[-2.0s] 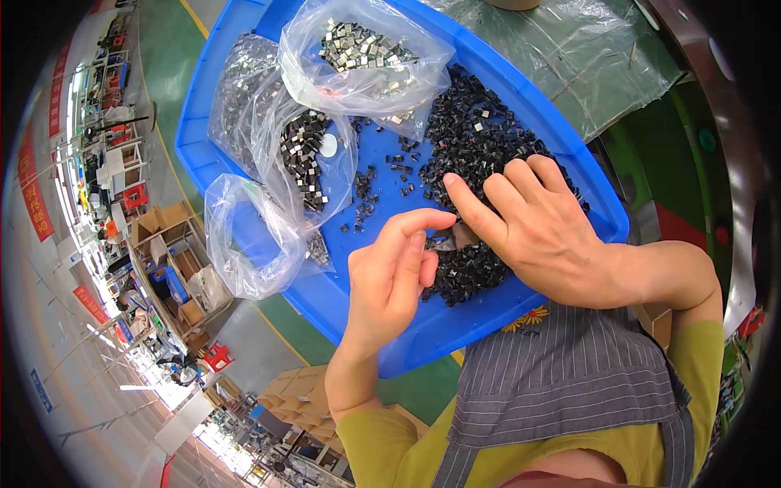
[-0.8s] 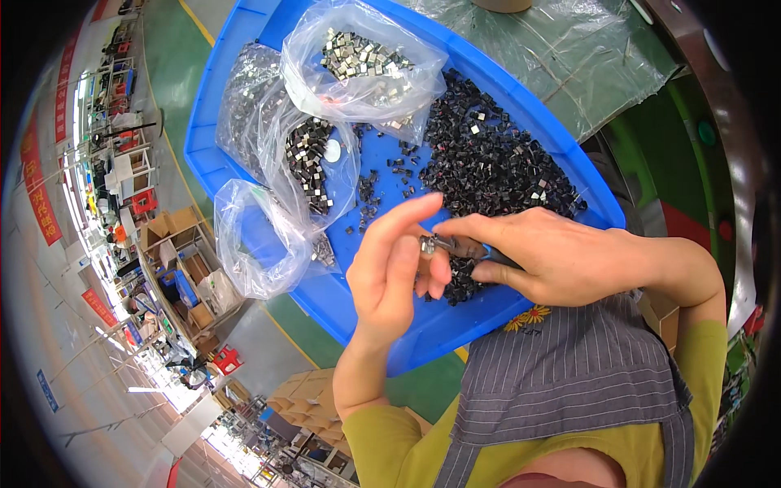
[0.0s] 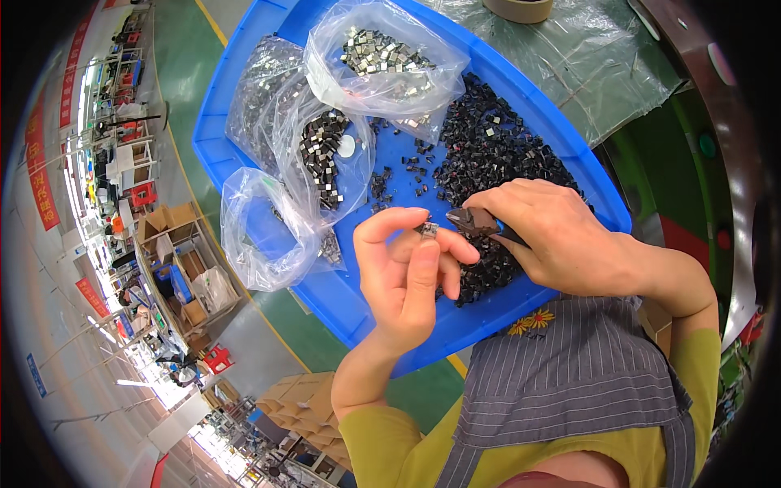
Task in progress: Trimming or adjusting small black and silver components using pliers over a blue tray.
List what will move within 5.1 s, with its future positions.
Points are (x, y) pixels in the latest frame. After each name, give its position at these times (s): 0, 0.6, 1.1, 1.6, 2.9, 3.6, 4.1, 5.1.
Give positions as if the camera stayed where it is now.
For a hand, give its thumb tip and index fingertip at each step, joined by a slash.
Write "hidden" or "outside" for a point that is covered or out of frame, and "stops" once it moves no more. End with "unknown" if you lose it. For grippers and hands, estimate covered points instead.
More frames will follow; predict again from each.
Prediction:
blue and black handled cutting pliers: (492, 227) (486, 226) (488, 230) (492, 242) (490, 233) (498, 248) (492, 229) (495, 249)
small black and silver component: (428, 229) (441, 234) (443, 234) (441, 236) (446, 238) (445, 239) (433, 234) (439, 242)
left hand: (424, 245)/(412, 209) (445, 251)/(425, 217) (449, 251)/(429, 219) (434, 247)/(428, 217) (450, 247)/(438, 212) (433, 252)/(438, 217) (418, 242)/(423, 212) (432, 249)/(428, 198)
right hand: (501, 237)/(483, 213) (506, 220)/(485, 196) (508, 230)/(501, 218) (497, 262)/(490, 240) (503, 238)/(501, 227) (494, 274)/(479, 262) (506, 231)/(468, 193) (498, 272)/(472, 247)

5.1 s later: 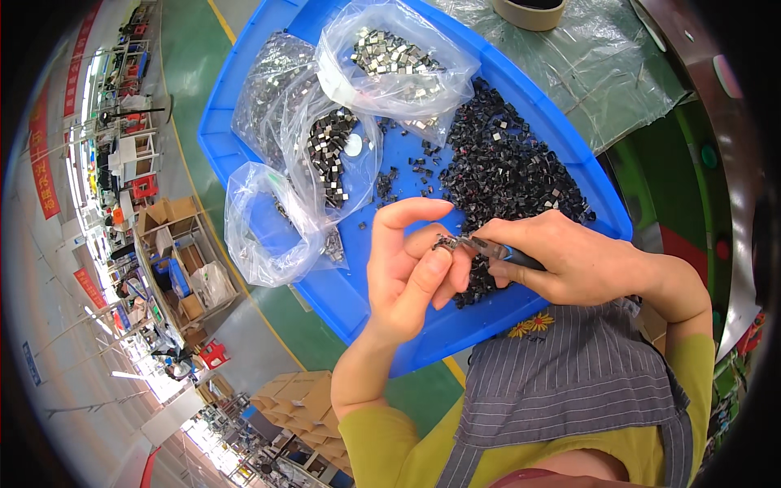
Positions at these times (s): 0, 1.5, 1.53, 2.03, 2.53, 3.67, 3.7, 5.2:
blue and black handled cutting pliers: (499, 251) (510, 253) (511, 252) (514, 247) (528, 227) (543, 228) (542, 230) (543, 218)
small black and silver component: (445, 243) (468, 245) (469, 244) (467, 237) (473, 245) hidden hidden hidden
left hand: (438, 249)/(435, 199) (455, 236)/(463, 233) (453, 237)/(461, 231) (455, 243)/(455, 234) (459, 246)/(461, 247) (272, 245)/(270, 230) (265, 248)/(263, 231) (337, 168)/(333, 130)
right hand: (501, 274)/(476, 249) (499, 287)/(492, 267) (499, 281)/(493, 261) (503, 273)/(491, 248) (510, 246)/(503, 218) (530, 243)/(520, 205) (530, 245)/(519, 207) (532, 227)/(514, 192)

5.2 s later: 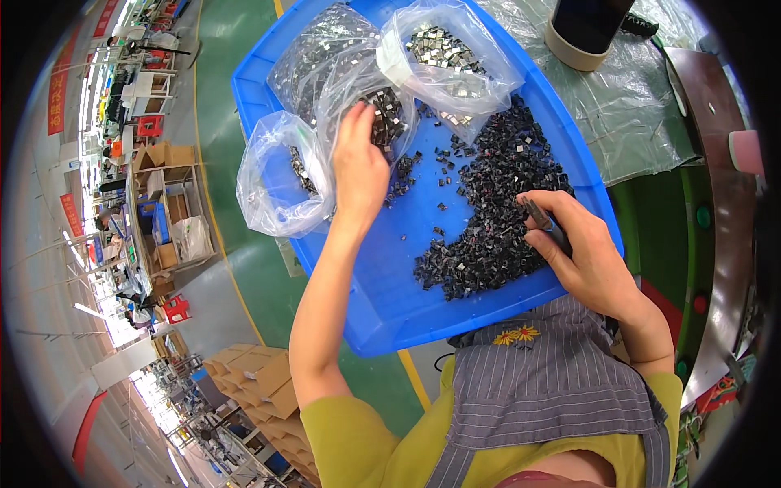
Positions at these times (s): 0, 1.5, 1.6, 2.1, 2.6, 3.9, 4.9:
blue and black handled cutting pliers: (548, 226) (517, 221) (517, 220) (521, 216) (525, 217) (507, 241) (512, 237)
small black and silver component: hidden (458, 187) (468, 193) (488, 204) (492, 205) (473, 222) (479, 221)
left hand: (363, 140)/(370, 105) (444, 192)/(443, 178) (453, 198)/(452, 184) (483, 216)/(472, 193) (487, 217)/(481, 194) (467, 225)/(458, 206) (475, 225)/(472, 223)
right hand: (536, 232)/(527, 196) (510, 237)/(500, 201) (512, 235)/(501, 197) (508, 233)/(496, 189) (509, 233)/(499, 187) (498, 261)/(501, 247) (498, 258)/(511, 245)

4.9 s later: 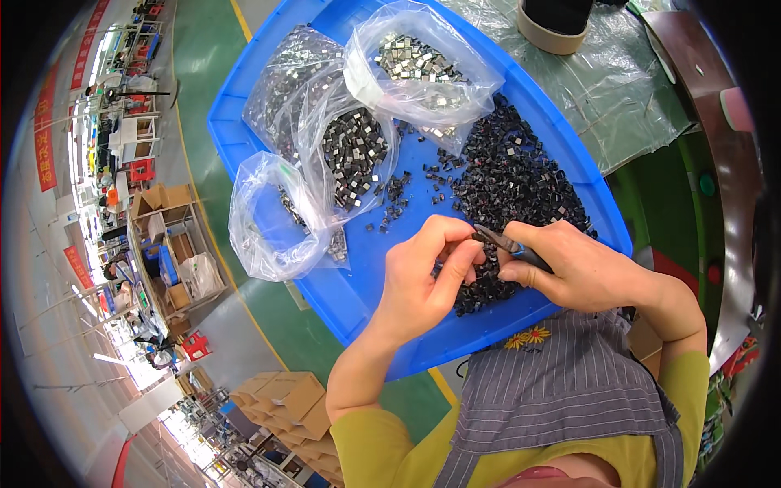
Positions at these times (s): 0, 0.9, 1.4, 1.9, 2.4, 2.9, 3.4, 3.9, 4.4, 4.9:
blue and black handled cutting pliers: (515, 249) (513, 257) (522, 247) (513, 246) (511, 230) (510, 236) (510, 239) (512, 245) (508, 235) (505, 236)
small black and silver component: (478, 238) (475, 249) (484, 237) (481, 245) (448, 227) (458, 233) (462, 236) (465, 236) (449, 233) (455, 236)
left hand: (475, 242)/(472, 241) (469, 252)/(466, 250) (475, 243)/(473, 225) (468, 247)/(485, 200) (432, 234)/(443, 208) (435, 235)/(455, 213) (439, 237)/(457, 217) (437, 234)/(463, 215) (444, 242)/(442, 214) (450, 246)/(447, 218)
right hand: (503, 274)/(515, 256) (505, 285)/(507, 266) (505, 274)/(514, 256) (506, 267)/(512, 249) (522, 240)/(506, 205) (524, 235)/(503, 201) (522, 241)/(509, 220) (500, 271)/(500, 247) (523, 244)/(502, 211) (523, 234)/(504, 205)

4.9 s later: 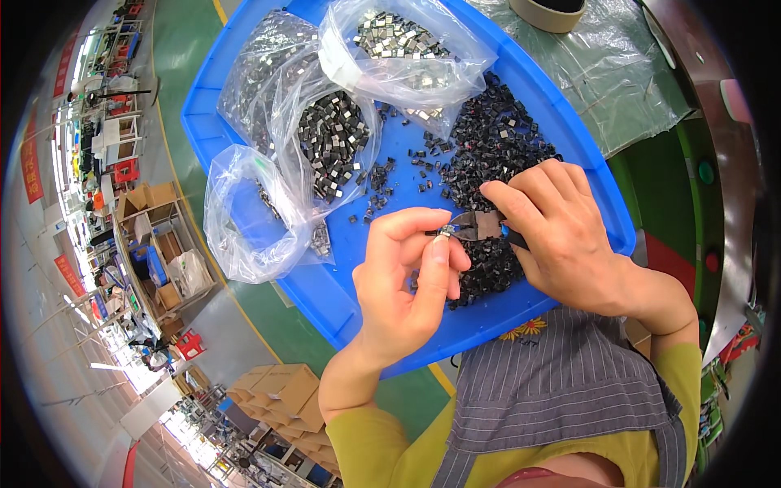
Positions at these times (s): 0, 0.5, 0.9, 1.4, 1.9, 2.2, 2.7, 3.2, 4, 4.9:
blue and black handled cutting pliers: (499, 227) (497, 230) (494, 237) (495, 231) (495, 239) (497, 240) (494, 230) (496, 240) (505, 235) (550, 203)
left hand: (440, 241)/(436, 211) (447, 247)/(436, 217) (450, 252)/(441, 221) (453, 248)/(441, 216) (450, 250)/(443, 220) (447, 246)/(441, 216) (449, 250)/(437, 215) (451, 252)/(442, 219) (442, 239)/(439, 209) (359, 179)/(350, 169)
right hand: (519, 224)/(498, 194) (516, 224)/(507, 212) (513, 239)/(507, 232) (511, 231)/(506, 216) (511, 242)/(506, 229) (493, 260)/(499, 235) (512, 228)/(506, 212) (510, 245)/(500, 228) (502, 253)/(495, 224) (531, 205)/(515, 175)

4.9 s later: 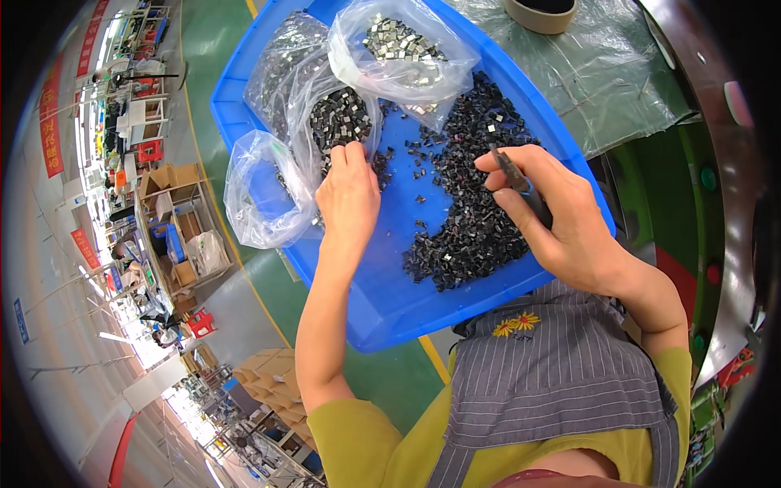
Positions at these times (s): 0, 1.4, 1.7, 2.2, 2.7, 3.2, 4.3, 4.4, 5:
blue and black handled cutting pliers: (525, 189) (505, 208) (504, 209) (504, 207) (506, 211) (499, 216) (481, 239) (479, 238) (490, 225)
small black and silver component: hidden (461, 199) (461, 198) (461, 194) (466, 199) (457, 205) (441, 236) (439, 233) (439, 227)
left hand: (367, 166)/(359, 156) (465, 211)/(453, 172) (461, 211)/(453, 171) (459, 207)/(455, 170) (457, 207)/(472, 171) (451, 213)/(469, 188) (435, 241)/(447, 211) (436, 241)/(448, 212) (436, 229)/(421, 189)
right hand: (507, 190)/(490, 161) (494, 227)/(473, 185) (492, 226)/(476, 186) (493, 226)/(475, 183) (494, 228)/(487, 198) (484, 233)/(486, 210) (467, 250)/(482, 225) (467, 252)/(481, 228) (477, 249)/(477, 232)

